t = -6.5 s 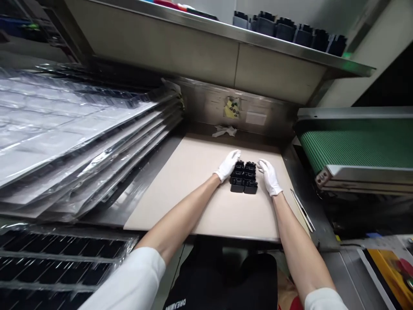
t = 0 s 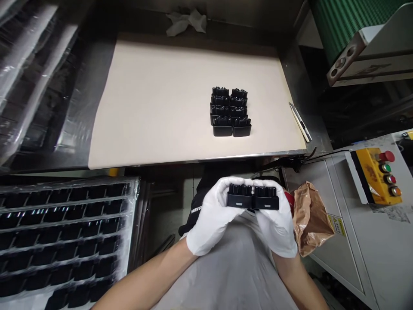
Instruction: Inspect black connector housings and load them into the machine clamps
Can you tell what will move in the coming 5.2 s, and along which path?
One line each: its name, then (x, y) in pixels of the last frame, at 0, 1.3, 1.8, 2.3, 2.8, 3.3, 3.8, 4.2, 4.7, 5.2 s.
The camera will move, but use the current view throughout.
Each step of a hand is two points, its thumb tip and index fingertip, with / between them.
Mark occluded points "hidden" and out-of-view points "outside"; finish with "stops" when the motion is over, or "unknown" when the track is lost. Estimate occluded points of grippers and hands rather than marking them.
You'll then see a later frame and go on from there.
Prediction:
black connector housing: (266, 199) (262, 189) (260, 193) (258, 197) (260, 199) (272, 217) (269, 216) (269, 219) (255, 215) (253, 215)
black connector housing: (240, 196) (236, 187) (235, 192) (243, 198) (245, 199) (240, 211) stops
left hand: (254, 207)/(242, 182) (246, 195)/(240, 173) (241, 199)/(243, 175) (248, 205)/(248, 173) (255, 210)/(253, 171) (252, 220)/(242, 179) (252, 219)/(241, 178) (254, 226)/(241, 179) (238, 212)/(241, 186) (235, 212)/(239, 187)
right hand: (261, 204)/(266, 185) (252, 192)/(259, 175) (251, 194)/(259, 175) (256, 207)/(260, 173) (253, 207)/(267, 179) (250, 218)/(276, 190) (249, 217)/(274, 189) (251, 219)/(276, 190) (255, 211)/(258, 190) (258, 214)/(253, 196)

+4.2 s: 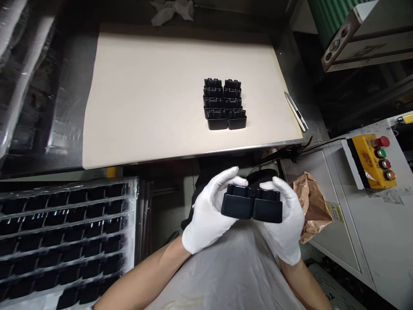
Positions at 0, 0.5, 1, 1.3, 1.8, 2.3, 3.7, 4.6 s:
black connector housing: (268, 207) (254, 204) (252, 205) (251, 208) (250, 212) (250, 220) (358, 254) (316, 223)
black connector housing: (238, 202) (239, 202) (238, 203) (235, 205) (233, 209) (223, 218) hidden hidden
left hand: (253, 214)/(238, 170) (237, 203)/(238, 176) (235, 202)/(237, 178) (231, 205)/(235, 180) (228, 205)/(235, 185) (235, 211)/(221, 183) (342, 231)/(320, 230) (325, 227)/(303, 232)
right hand: (250, 208)/(273, 179) (254, 200)/(255, 180) (257, 204)/(251, 186) (255, 205)/(248, 189) (255, 209)/(245, 194) (256, 213)/(245, 199) (353, 249)/(359, 234) (292, 220)/(328, 200)

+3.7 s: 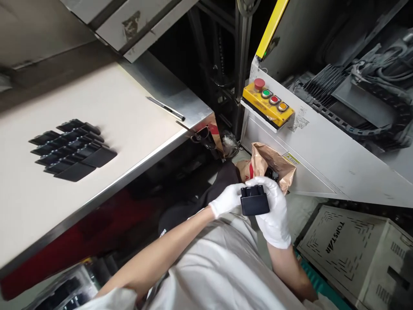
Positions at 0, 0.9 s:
black connector housing: (254, 201) (135, 221)
left hand: (254, 184)/(244, 194) (101, 230)/(137, 235)
right hand: (246, 200)/(254, 181) (137, 227)/(121, 193)

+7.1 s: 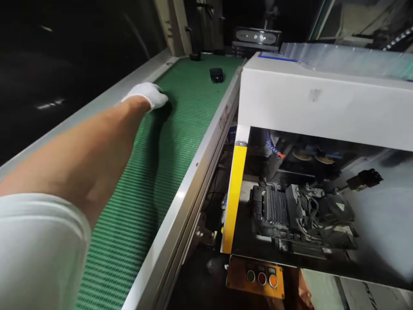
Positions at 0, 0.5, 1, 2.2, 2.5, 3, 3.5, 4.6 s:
black connector housing: (165, 99) (116, 223) hidden hidden hidden hidden hidden hidden

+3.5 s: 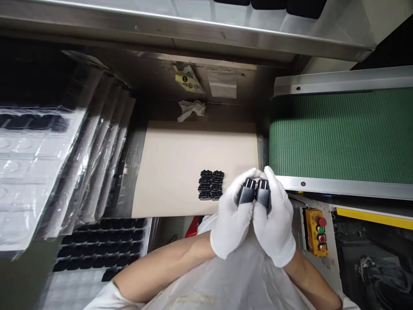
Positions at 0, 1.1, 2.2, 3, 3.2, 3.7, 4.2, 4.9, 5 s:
black connector housing: (263, 194) (270, 197) (264, 204) (269, 208) (268, 209) (265, 213) (269, 223) (272, 214) (273, 214)
black connector housing: (247, 192) (239, 191) (233, 204) (237, 206) (236, 207) (231, 209) (231, 218) (239, 213) (240, 214)
left hand: (253, 195)/(258, 172) (246, 195)/(239, 167) (237, 206)/(245, 190) (253, 213)/(238, 178) (253, 216)/(234, 178) (249, 222)/(232, 177) (251, 233)/(232, 181) (258, 231)/(241, 181) (261, 231)/(242, 181)
right hand: (261, 199)/(266, 168) (259, 199)/(274, 177) (255, 204)/(266, 182) (256, 208)/(272, 182) (255, 208)/(272, 183) (254, 212)/(271, 188) (258, 219)/(281, 197) (259, 209)/(275, 186) (260, 210)/(277, 186)

